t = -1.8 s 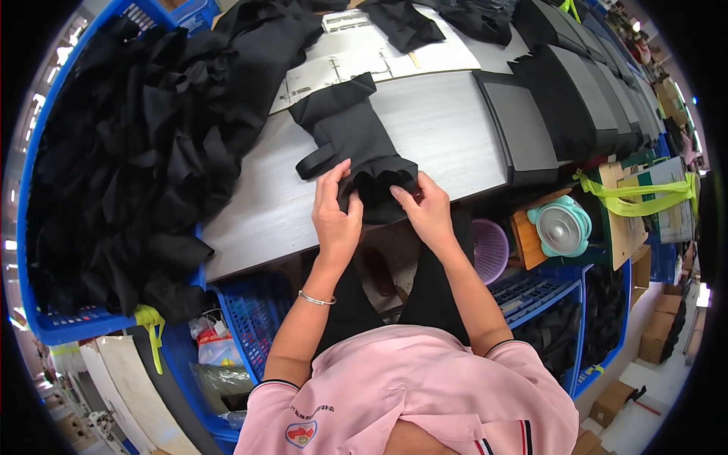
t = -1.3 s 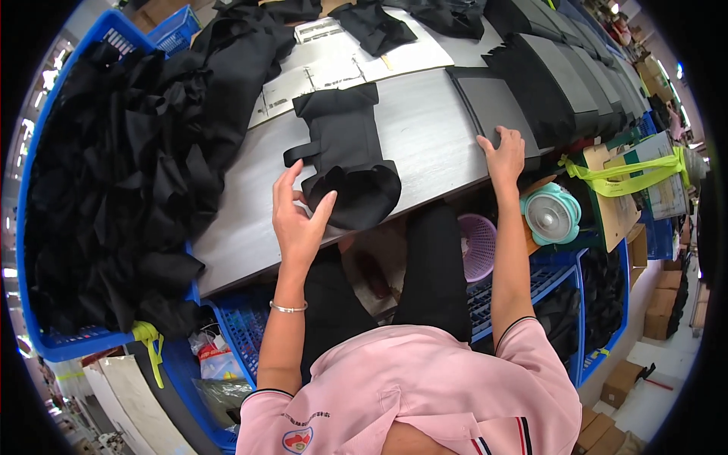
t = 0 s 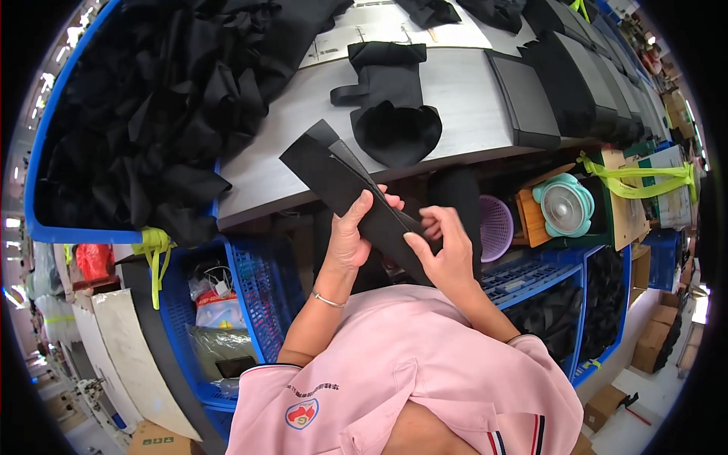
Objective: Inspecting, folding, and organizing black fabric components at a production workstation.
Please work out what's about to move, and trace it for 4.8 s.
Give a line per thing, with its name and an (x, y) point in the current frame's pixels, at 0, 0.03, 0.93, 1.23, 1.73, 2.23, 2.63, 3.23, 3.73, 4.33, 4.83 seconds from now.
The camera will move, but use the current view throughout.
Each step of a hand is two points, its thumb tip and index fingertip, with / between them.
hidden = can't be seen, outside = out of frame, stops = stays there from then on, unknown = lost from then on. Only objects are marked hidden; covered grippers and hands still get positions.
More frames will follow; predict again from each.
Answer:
black fabric sleeve with loop: (390, 102) (390, 102) (418, 114) (402, 123) (388, 112) (386, 114) (389, 114) (403, 133) (422, 135) (419, 142) (414, 123)
dark gray stiff insert panel: (358, 199) (359, 199) (405, 202) (417, 203) (418, 213) (413, 208) (411, 201) hidden hidden hidden hidden
left hand: (367, 193)/(384, 186) (368, 193)/(384, 188) (408, 178)/(434, 163) (373, 172)/(387, 150) (375, 173)/(373, 163) (385, 197)/(379, 196) (384, 218)/(384, 206) (404, 222)/(421, 194) (409, 204)/(396, 162) (406, 211)/(404, 170) (372, 198)/(370, 173)
right hand: (411, 237)/(419, 217) (409, 238)/(423, 209) (428, 164)/(422, 150) (417, 173)/(414, 154) (421, 205)/(416, 176) (417, 204)/(415, 175) (416, 198)/(415, 172) (412, 185)/(411, 168) (438, 156)/(424, 145) (436, 164)/(417, 154) (405, 166)/(405, 150)

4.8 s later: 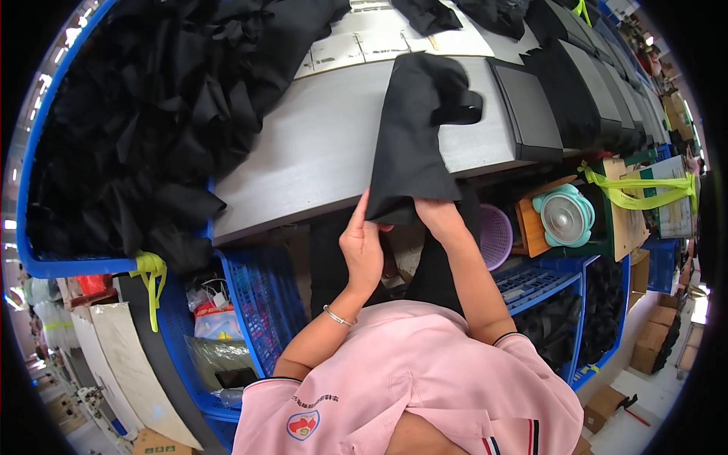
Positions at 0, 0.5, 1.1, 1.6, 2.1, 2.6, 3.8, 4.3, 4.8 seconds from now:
black fabric sleeve with loop: (415, 136) (411, 140) (416, 154) (372, 211) (518, 288) hidden hidden hidden hidden
black fabric sleeve with loop: hidden hidden hidden hidden hidden hidden (347, 22) (380, 130) (379, 126)
left hand: (371, 218)/(369, 191) (399, 225)/(406, 235) (370, 225)/(368, 225) (361, 229)/(379, 226) (430, 271)/(437, 259) (402, 269)/(405, 262) (341, 98)/(321, 70) (353, 203)/(330, 178) (392, 181)/(384, 158)
right hand: (406, 185)/(406, 167) (390, 210)/(390, 184) (385, 209)/(387, 194) (442, 275)/(465, 263) (518, 324)/(521, 317) (545, 377)/(542, 379) (447, 238)/(451, 219) (513, 133)/(527, 119) (511, 126)/(515, 128)

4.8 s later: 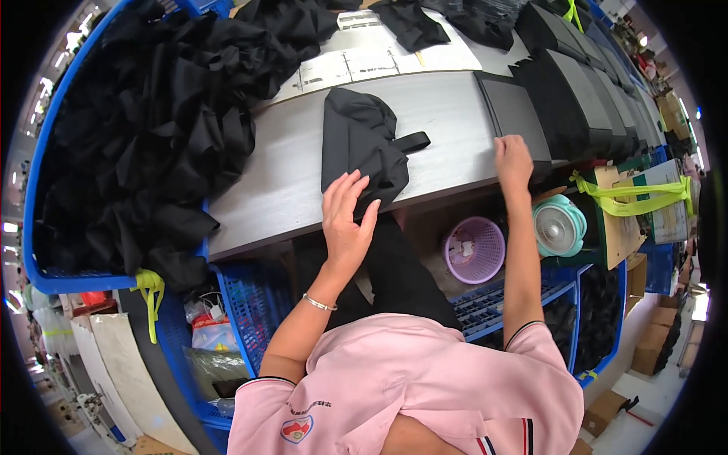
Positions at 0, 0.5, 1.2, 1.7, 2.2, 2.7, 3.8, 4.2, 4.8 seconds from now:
black fabric sleeve with loop: (362, 148) (353, 146) (367, 155) (351, 173) (352, 203) (353, 217) (329, 172) (323, 170) (323, 170)
dark gray stiff insert panel: (515, 119) (515, 119) (515, 119) (515, 119) (515, 119) (515, 119) (512, 116) (507, 125) (381, 227)
left hand: (375, 202)/(366, 180) (362, 185)/(358, 181) (372, 204)/(365, 197) (320, 201)/(314, 181) (347, 165)/(350, 162) (339, 160)/(345, 165) (355, 164)/(344, 127) (406, 230)/(412, 196) (403, 240)/(411, 220)
right hand: (496, 140)/(500, 142) (388, 180)/(379, 164) (368, 208)/(381, 196) (394, 225)/(388, 223) (413, 211)/(403, 200) (393, 171)/(380, 157) (504, 134)/(516, 132) (493, 158)/(497, 160) (423, 262)/(430, 256)

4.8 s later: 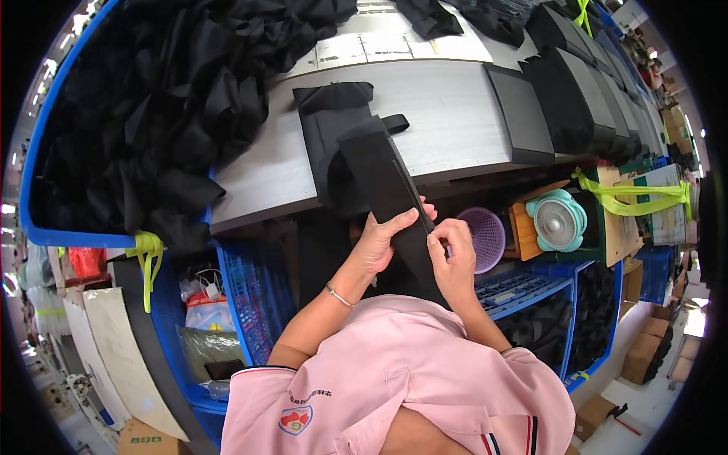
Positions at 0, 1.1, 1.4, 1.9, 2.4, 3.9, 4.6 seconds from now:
black fabric sleeve with loop: (332, 139) (402, 140) (403, 139) (417, 136) (410, 149) (383, 141) (389, 138)
dark gray stiff insert panel: (392, 199) (403, 234) (406, 244) (418, 239) (421, 230) hidden hidden
left hand: (415, 211)/(421, 195) (404, 234)/(431, 216) (376, 231)/(361, 186) (388, 210)/(396, 171) (399, 221)/(408, 180) (341, 205)/(348, 194) (397, 221)/(398, 213)
right hand: (432, 237)/(439, 232) (405, 216)/(407, 204) (411, 196)/(417, 175) (436, 178)/(425, 164) (431, 182)/(416, 171) (380, 178)/(374, 167) (368, 197)/(370, 187)

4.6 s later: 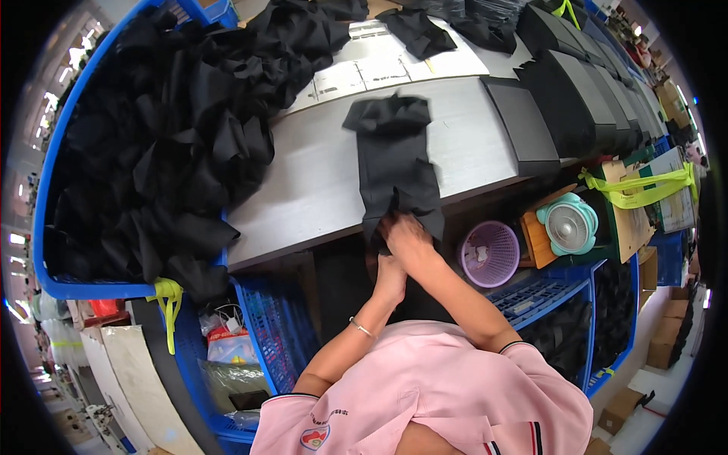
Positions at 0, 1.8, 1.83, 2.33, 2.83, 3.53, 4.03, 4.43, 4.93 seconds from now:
black fabric sleeve with loop: (395, 168) (357, 241) (358, 244) (380, 255) (380, 272) (372, 284) (376, 250) (368, 232) (364, 232)
left hand: (410, 250)/(410, 242) (339, 246)/(343, 234) (340, 248)/(344, 236) (368, 268)/(369, 249) (350, 268)/(357, 250) (337, 277)/(345, 262) (348, 240)/(356, 229) (336, 218)/(341, 207) (333, 217)/(339, 207)
right hand: (380, 230)/(381, 219) (425, 276)/(421, 272) (436, 257)/(434, 251) (413, 257)/(422, 224) (409, 274)/(396, 259) (418, 267)/(425, 263) (430, 201)/(433, 185) (390, 170)/(393, 162) (381, 177)/(385, 167)

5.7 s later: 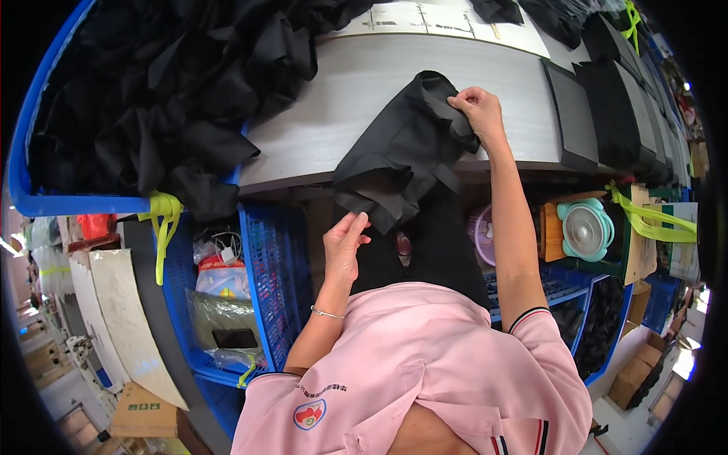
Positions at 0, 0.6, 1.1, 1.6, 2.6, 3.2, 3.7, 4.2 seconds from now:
black fabric sleeve with loop: (400, 150) (401, 146) (401, 145) (402, 148) (428, 173) (427, 210) (427, 214) (415, 209)
left hand: (363, 216)/(366, 213) (360, 195)/(358, 202) (357, 193)/(355, 207) (362, 196)/(357, 208) (402, 212)/(396, 196) (408, 208)/(406, 189) (419, 221)/(415, 200) (409, 222)/(402, 197)
right hand: (451, 101)/(457, 104) (449, 101)/(453, 101) (452, 102)/(455, 103) (452, 99)/(457, 101) (450, 208)/(442, 213) (471, 235)/(453, 220) (456, 223)/(462, 215) (474, 223)/(465, 210)

